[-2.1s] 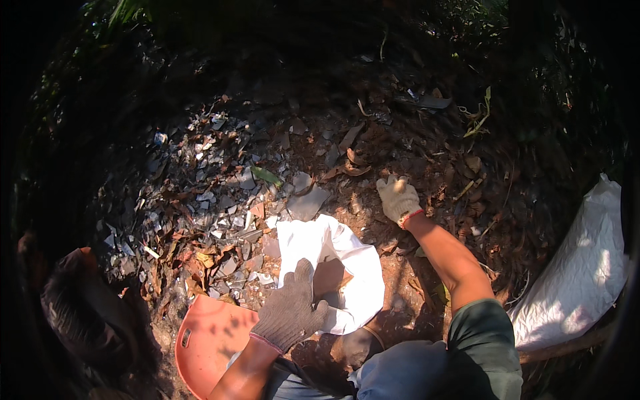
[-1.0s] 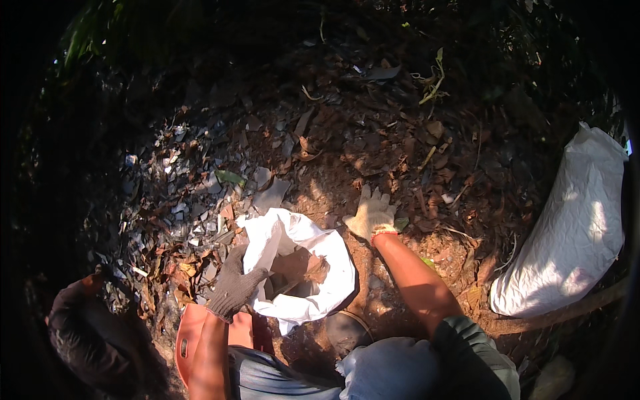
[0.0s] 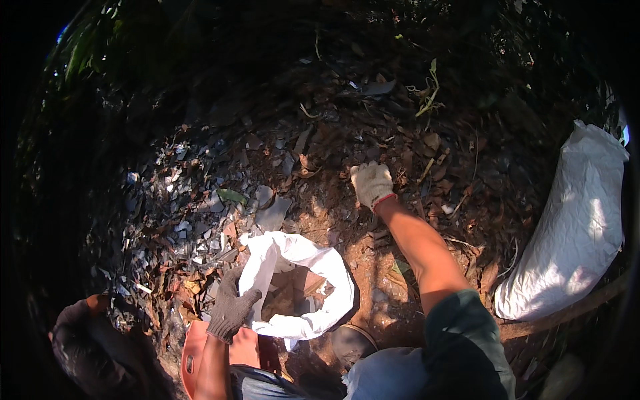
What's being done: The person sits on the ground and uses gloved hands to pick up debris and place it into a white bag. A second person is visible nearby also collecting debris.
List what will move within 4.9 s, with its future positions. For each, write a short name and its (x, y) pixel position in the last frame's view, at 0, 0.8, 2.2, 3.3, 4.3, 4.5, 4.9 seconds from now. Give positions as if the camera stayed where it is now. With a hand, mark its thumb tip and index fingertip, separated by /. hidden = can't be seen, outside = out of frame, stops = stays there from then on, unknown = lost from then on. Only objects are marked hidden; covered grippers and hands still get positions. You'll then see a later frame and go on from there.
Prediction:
small white woven sack with rolled rim: (297, 286) (297, 285) (295, 288) (266, 300) (242, 298) (247, 302) (247, 302)
left hand: (256, 296)/(248, 272) (263, 290)/(249, 267) (267, 294)/(251, 268) (200, 321)/(190, 303) (294, 306)/(278, 276) (332, 269)/(302, 264) (337, 242)/(342, 242)
right hand: (365, 184)/(362, 173) (394, 165)/(397, 155) (380, 221)/(380, 213) (314, 235)/(318, 217) (330, 225)/(336, 196) (331, 221)/(340, 196) (340, 243)/(345, 235)

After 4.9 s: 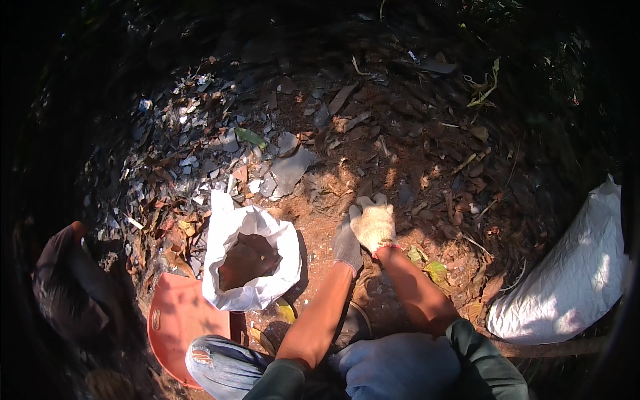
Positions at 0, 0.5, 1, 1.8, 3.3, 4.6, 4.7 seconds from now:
left hand: (361, 212)/(364, 213) (329, 221)/(337, 219) (239, 255)/(242, 246) (280, 252)/(257, 257) (297, 294)/(292, 295) (278, 280)/(260, 269) (278, 279)/(261, 269)
right hand: (365, 214)/(371, 206) (336, 220)/(343, 216) (320, 227)/(323, 197) (308, 237)/(307, 220) (271, 199)/(259, 182) (263, 219)/(264, 213) (252, 244)/(256, 235)

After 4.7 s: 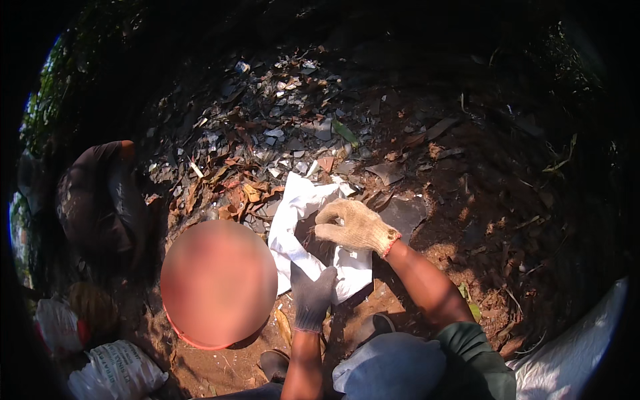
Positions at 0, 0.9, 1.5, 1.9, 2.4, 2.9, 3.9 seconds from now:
small white woven sack with rolled rim: (316, 240) (318, 239) (306, 248) (281, 251) (300, 251) (301, 251) (288, 249)
large flat gray shard: (403, 213) (320, 241) (291, 254) (291, 254) (291, 254) (291, 254) hidden
small gray shard: hidden hidden hidden (330, 203) (330, 203) (340, 239) hidden
left hand: (332, 272)/(317, 257) (330, 277)/(314, 264) (287, 307)/(270, 291) (235, 279)/(232, 267) (271, 285)/(261, 265) (282, 281)/(274, 265) (280, 257)/(282, 235)
right hand: (322, 230)/(326, 223) (342, 254)/(349, 232) (322, 197)/(328, 181) (348, 225)/(341, 212) (361, 225)/(357, 212) (344, 254)/(343, 228) (329, 213)/(330, 208)

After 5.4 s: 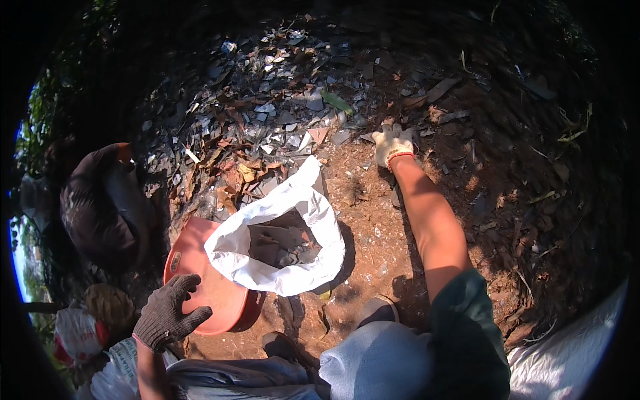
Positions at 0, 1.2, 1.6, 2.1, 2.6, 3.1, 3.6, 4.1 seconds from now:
small white woven sack with rolled rim: (280, 238) (275, 231) (262, 234) (244, 226) (291, 226) (307, 219) (291, 231) (315, 230)
angular gray-brown shard: (374, 137) (269, 243) hidden hidden hidden hidden hidden hidden
left hand: (211, 313)/(195, 281) (264, 255)/(268, 276) (244, 259)/(241, 278) (210, 252)/(208, 263) (270, 222)/(244, 195) (303, 240)/(290, 241) (273, 217)/(263, 222) (276, 219)/(268, 213)
right hand: (377, 151)/(376, 135) (291, 251)/(288, 240) (312, 239)/(313, 215) (316, 187)/(318, 186) (353, 203)/(364, 188) (295, 238)/(294, 218) (303, 235)/(299, 227) (337, 247)/(339, 227)

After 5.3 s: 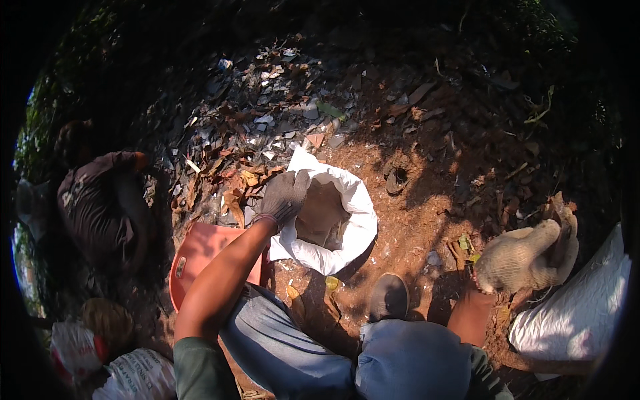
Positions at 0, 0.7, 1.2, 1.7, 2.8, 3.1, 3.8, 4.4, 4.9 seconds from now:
small white woven sack with rolled rim: (323, 213) (318, 214) (326, 210) (300, 207) (396, 211) (365, 217) (359, 215) (344, 213) (355, 217)
small dirty glass shard: hidden hidden hidden hidden hidden hidden (510, 140) (399, 177) hidden
left hand: (307, 178)/(301, 181) (290, 173)/(284, 178) (290, 207)/(280, 206) (257, 180)/(259, 192) (372, 185)/(359, 200) (336, 188)/(326, 208) (323, 174)/(315, 188) (313, 166)/(304, 178) (317, 182)/(300, 195)
right hand: (553, 221)/(556, 215) (346, 230)/(343, 234) (371, 198)/(367, 202) (346, 204)/(346, 207) (502, 152)/(505, 135) (512, 150)/(519, 134) (507, 162)/(508, 144) (418, 177)/(421, 165) (463, 139)/(460, 126)

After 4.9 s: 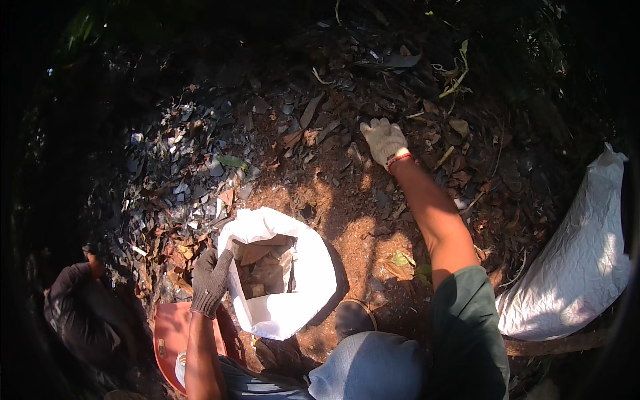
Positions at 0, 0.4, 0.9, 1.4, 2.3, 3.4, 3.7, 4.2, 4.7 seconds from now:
small white woven sack with rolled rim: (276, 272) (276, 271) (281, 269) (271, 271) (234, 270) (236, 270) (218, 270) (235, 270) (253, 272)
long dirty glass shard: hidden (359, 153) (362, 179) (278, 255) hidden hidden hidden hidden hidden
left hand: (227, 253)/(218, 269) (227, 255)/(224, 271) (237, 247)/(233, 262) (225, 244)/(221, 259) (168, 285)/(144, 261) (241, 275)/(232, 279) (201, 278)/(194, 286) (201, 269)/(192, 274) (225, 288)/(222, 279)
right hand: (376, 142)/(368, 129) (369, 144)/(369, 134) (378, 194)/(377, 195) (307, 288)/(310, 271) (325, 190)/(328, 180) (298, 259)/(296, 241) (297, 286)/(295, 273) (323, 289)/(318, 284) (344, 218)/(348, 208)

